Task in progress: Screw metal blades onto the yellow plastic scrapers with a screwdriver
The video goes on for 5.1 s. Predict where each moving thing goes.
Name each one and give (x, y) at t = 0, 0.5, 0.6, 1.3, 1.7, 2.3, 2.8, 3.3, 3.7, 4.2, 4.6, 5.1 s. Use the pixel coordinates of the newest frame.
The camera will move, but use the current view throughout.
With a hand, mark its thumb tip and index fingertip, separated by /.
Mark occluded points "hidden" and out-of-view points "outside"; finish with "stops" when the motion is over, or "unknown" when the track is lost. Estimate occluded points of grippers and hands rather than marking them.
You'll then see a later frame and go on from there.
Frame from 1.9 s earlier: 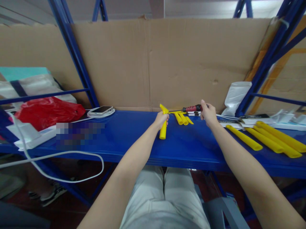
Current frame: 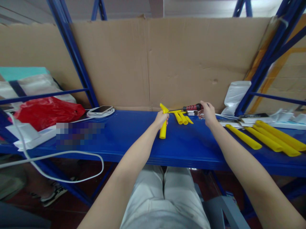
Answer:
yellow plastic scraper: (164, 122) (165, 122) (165, 122) (166, 121) (172, 123) (172, 123) (169, 122) stops
red and black screwdriver: (191, 107) (193, 109) (193, 111) (173, 126) stops
left hand: (169, 118)/(168, 115) (169, 118)/(168, 115) (169, 118)/(168, 115) (170, 118)/(170, 115) (178, 121)/(178, 117) (179, 122)/(181, 118) (176, 120)/(178, 116) (177, 120)/(177, 117) (177, 120)/(179, 117) (180, 120)/(181, 116) (179, 119)/(178, 115) (176, 117)/(176, 113)
right hand: (199, 99)/(201, 104) (204, 101)/(205, 104) (204, 101)/(204, 104) (180, 125)/(179, 124) (182, 115)/(179, 114) (183, 115)/(184, 115) (199, 109)/(198, 109) (205, 118)/(203, 118) (202, 115)/(200, 116) (191, 106)/(181, 110) (193, 110)/(184, 110) (208, 112)/(201, 113)

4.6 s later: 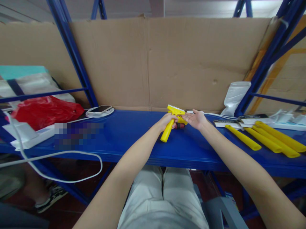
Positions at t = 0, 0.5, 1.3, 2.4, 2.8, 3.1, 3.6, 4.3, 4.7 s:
yellow plastic scraper: (171, 123) (169, 123) (165, 122) stops
red and black screwdriver: (175, 126) (175, 126) (175, 126) (184, 112) (186, 107) stops
left hand: (178, 120)/(178, 115) (175, 118)/(175, 113) (167, 118)/(164, 110) (168, 121)/(164, 113) stops
right hand: (193, 110)/(184, 111) (208, 113)/(200, 114) (175, 127)/(175, 121) (187, 103)/(192, 106) (194, 99)/(198, 103) (193, 100)/(196, 105) (193, 99)/(196, 104) (195, 102)/(197, 106) (196, 102)/(197, 105)

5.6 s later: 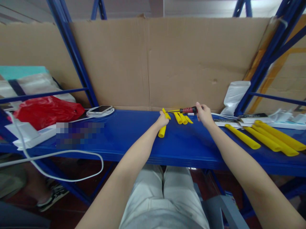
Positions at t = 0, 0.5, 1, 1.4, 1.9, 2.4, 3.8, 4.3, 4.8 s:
right hand: (193, 102)/(196, 107) (196, 100)/(197, 106) (195, 101)/(197, 106) (194, 102)/(196, 106) (195, 100)/(197, 107) (194, 101)/(197, 106) (197, 100)/(198, 106) stops

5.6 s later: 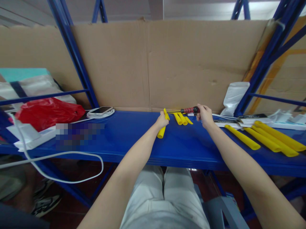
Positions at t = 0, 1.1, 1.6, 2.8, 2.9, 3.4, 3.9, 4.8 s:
yellow plastic scraper: (164, 123) (164, 123) (164, 123) (167, 119) (168, 119) (174, 119) (175, 118) (170, 118)
red and black screwdriver: (188, 110) (188, 110) (188, 109) (179, 120) (174, 124) (173, 128) stops
right hand: (196, 101)/(198, 107) (197, 101)/(198, 107) (196, 102)/(198, 107) (183, 114)/(187, 117) (179, 122)/(182, 122) (177, 116)/(180, 116) (182, 114)/(185, 116) (205, 120)/(204, 121)

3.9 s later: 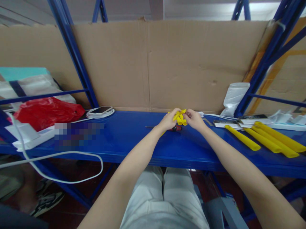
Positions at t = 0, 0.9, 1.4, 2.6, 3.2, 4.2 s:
yellow plastic scraper: (175, 118) (170, 118) (171, 118) (176, 122) (168, 118) (162, 120)
left hand: (175, 120)/(182, 113) (172, 117)/(178, 108) (176, 118)/(177, 108) (182, 117)/(185, 111) (170, 111)/(171, 107) (162, 113)/(161, 109)
right hand: (182, 114)/(185, 117) (205, 120)/(204, 122) (203, 119)/(203, 119) (194, 106)/(182, 110) (194, 108)/(185, 109) (178, 126)/(172, 125)

